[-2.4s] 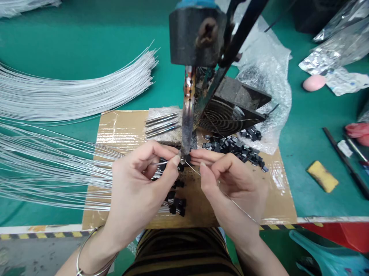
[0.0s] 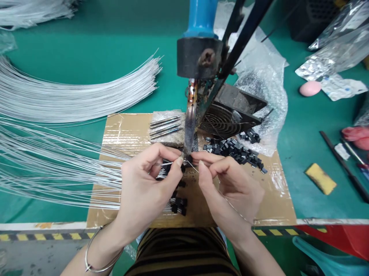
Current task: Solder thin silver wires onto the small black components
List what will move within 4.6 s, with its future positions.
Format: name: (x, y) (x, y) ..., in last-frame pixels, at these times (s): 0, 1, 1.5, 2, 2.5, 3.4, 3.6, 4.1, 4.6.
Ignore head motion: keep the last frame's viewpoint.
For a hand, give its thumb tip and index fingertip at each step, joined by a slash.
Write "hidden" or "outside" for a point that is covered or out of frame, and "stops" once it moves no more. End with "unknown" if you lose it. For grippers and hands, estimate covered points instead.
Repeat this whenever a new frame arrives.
thin solder wire: (229, 203) (226, 206) (224, 206) (222, 206) (218, 208) (218, 207) (218, 207) (218, 207) (233, 201)
few thin silver wires: (166, 164) (166, 165) (165, 165) (166, 165) (166, 166) (166, 166) (166, 166) (166, 166) (159, 167)
small black component: (189, 159) (188, 160) (188, 160) (188, 161) (188, 162) (188, 162) (188, 162) (189, 163) (181, 165)
left hand: (181, 161)/(182, 165) (180, 162)/(182, 167) (180, 163)/(181, 167) (180, 162)/(182, 168) (180, 162)/(182, 168) (181, 164)/(183, 169) (180, 163)/(182, 169) (181, 163)/(183, 169) (174, 167)/(174, 170)
right hand: (200, 167)/(204, 185) (198, 170)/(201, 183) (196, 172)/(198, 183) (196, 171)/(200, 182) (196, 169)/(196, 181) (195, 169)/(195, 178) (194, 169)/(195, 177) (196, 168)/(196, 180) (287, 164)/(249, 168)

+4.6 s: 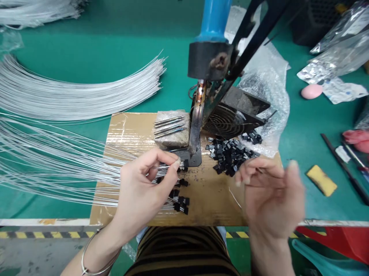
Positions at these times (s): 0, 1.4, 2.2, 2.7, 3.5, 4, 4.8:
thin solder wire: (235, 199) (277, 199) (275, 200) (249, 209) (224, 205) (221, 200) (228, 200)
few thin silver wires: hidden (124, 104) (119, 106) (151, 185) (169, 188) (175, 188) (174, 181)
left hand: (178, 165)/(178, 168) (129, 100)/(131, 104) (132, 98)/(132, 102) (144, 184)/(141, 193) (166, 188)/(166, 197) (189, 188)/(186, 202) (186, 181)/(186, 188)
right hand: (289, 164)/(252, 167) (269, 165)/(242, 166) (266, 166)/(240, 166) (222, 185)/(215, 189) (192, 189)/(195, 200) (195, 185)/(198, 202) (195, 182)/(194, 187)

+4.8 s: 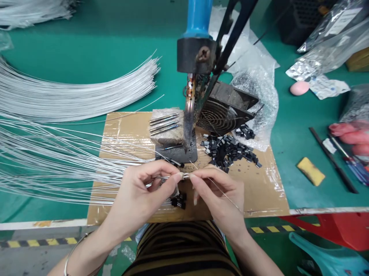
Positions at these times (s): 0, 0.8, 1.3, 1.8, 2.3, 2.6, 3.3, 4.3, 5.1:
right hand: (191, 176)/(189, 181) (192, 178)/(185, 175) (197, 174)/(189, 171) (191, 177)/(186, 173) (193, 176)/(189, 179) (192, 177)/(190, 183) (194, 172)/(189, 176) (191, 174)/(188, 171) (191, 175)/(187, 175)

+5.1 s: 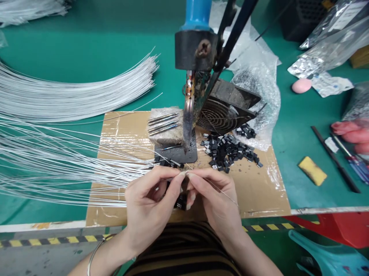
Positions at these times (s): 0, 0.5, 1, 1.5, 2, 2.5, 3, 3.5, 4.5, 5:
thin solder wire: (219, 189) (221, 185) (220, 190) (268, 200) (252, 197) (241, 183) (226, 192) (225, 191) (226, 195) (226, 191)
few thin silver wires: (171, 179) (171, 179) (171, 178) (166, 172) (166, 174) (166, 173) (168, 176) (168, 176) (165, 164) (164, 160)
small black component: hidden hidden hidden hidden (230, 164) (216, 168) (189, 172) (188, 171) (188, 158) (187, 154)
left hand: (180, 176)/(184, 179) (179, 179)/(183, 182) (179, 177)/(184, 179) (173, 170)/(176, 168) (176, 172)/(179, 174) (174, 170)/(176, 173) (181, 174)/(183, 179) (183, 171)/(184, 177) (180, 160)/(181, 165) (180, 155)/(179, 159)
right hand: (191, 176)/(187, 177) (193, 177)/(191, 179) (192, 176)/(190, 178) (234, 172)/(236, 171) (232, 170)/(230, 170) (218, 165)/(215, 167) (193, 168)/(188, 166) (192, 170)/(188, 166) (208, 169)/(209, 182) (199, 166)/(204, 176)

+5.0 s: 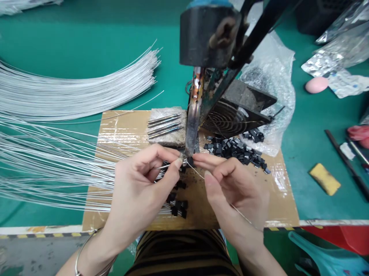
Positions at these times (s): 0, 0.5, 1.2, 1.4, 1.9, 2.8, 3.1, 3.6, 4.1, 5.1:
thin solder wire: (234, 207) (234, 206) (234, 206) (234, 207) (233, 207) (233, 209) (233, 209) (232, 210) (230, 213) (225, 216)
right hand: (203, 175)/(209, 188) (205, 174)/(212, 188) (205, 173)/(211, 188) (204, 174)/(211, 189) (204, 174)/(210, 188) (202, 176)/(207, 190) (203, 176)/(209, 191) (203, 175)/(208, 190) (200, 178)/(203, 188) (197, 180)/(200, 187)

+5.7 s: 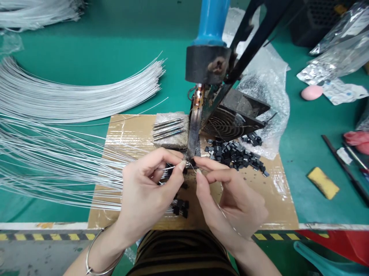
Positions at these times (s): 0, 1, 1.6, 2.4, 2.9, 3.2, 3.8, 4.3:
thin solder wire: (223, 213) (222, 213) (222, 214) (279, 177) (273, 183) (289, 209) (287, 209) (255, 225)
few thin silver wires: (169, 168) (169, 169) (169, 169) (159, 170) (145, 171) hidden hidden hidden
small black component: (193, 163) (193, 164) (192, 164) (181, 167) (165, 167) hidden hidden hidden
few thin silver wires: hidden hidden hidden hidden hidden hidden (112, 101) (135, 183)
left hand: (184, 165)/(187, 169) (184, 165)/(187, 170) (182, 167)/(185, 171) (173, 169)/(172, 172) (154, 167)/(157, 168) (137, 114)/(133, 105) (118, 98)/(118, 101) (129, 182)/(122, 190)
right hand: (198, 181)/(200, 184) (197, 176)/(200, 180) (197, 175)/(198, 179) (312, 170)/(261, 158) (296, 174)/(253, 164) (287, 171)/(251, 166) (280, 170)/(249, 168) (223, 191)/(214, 195)

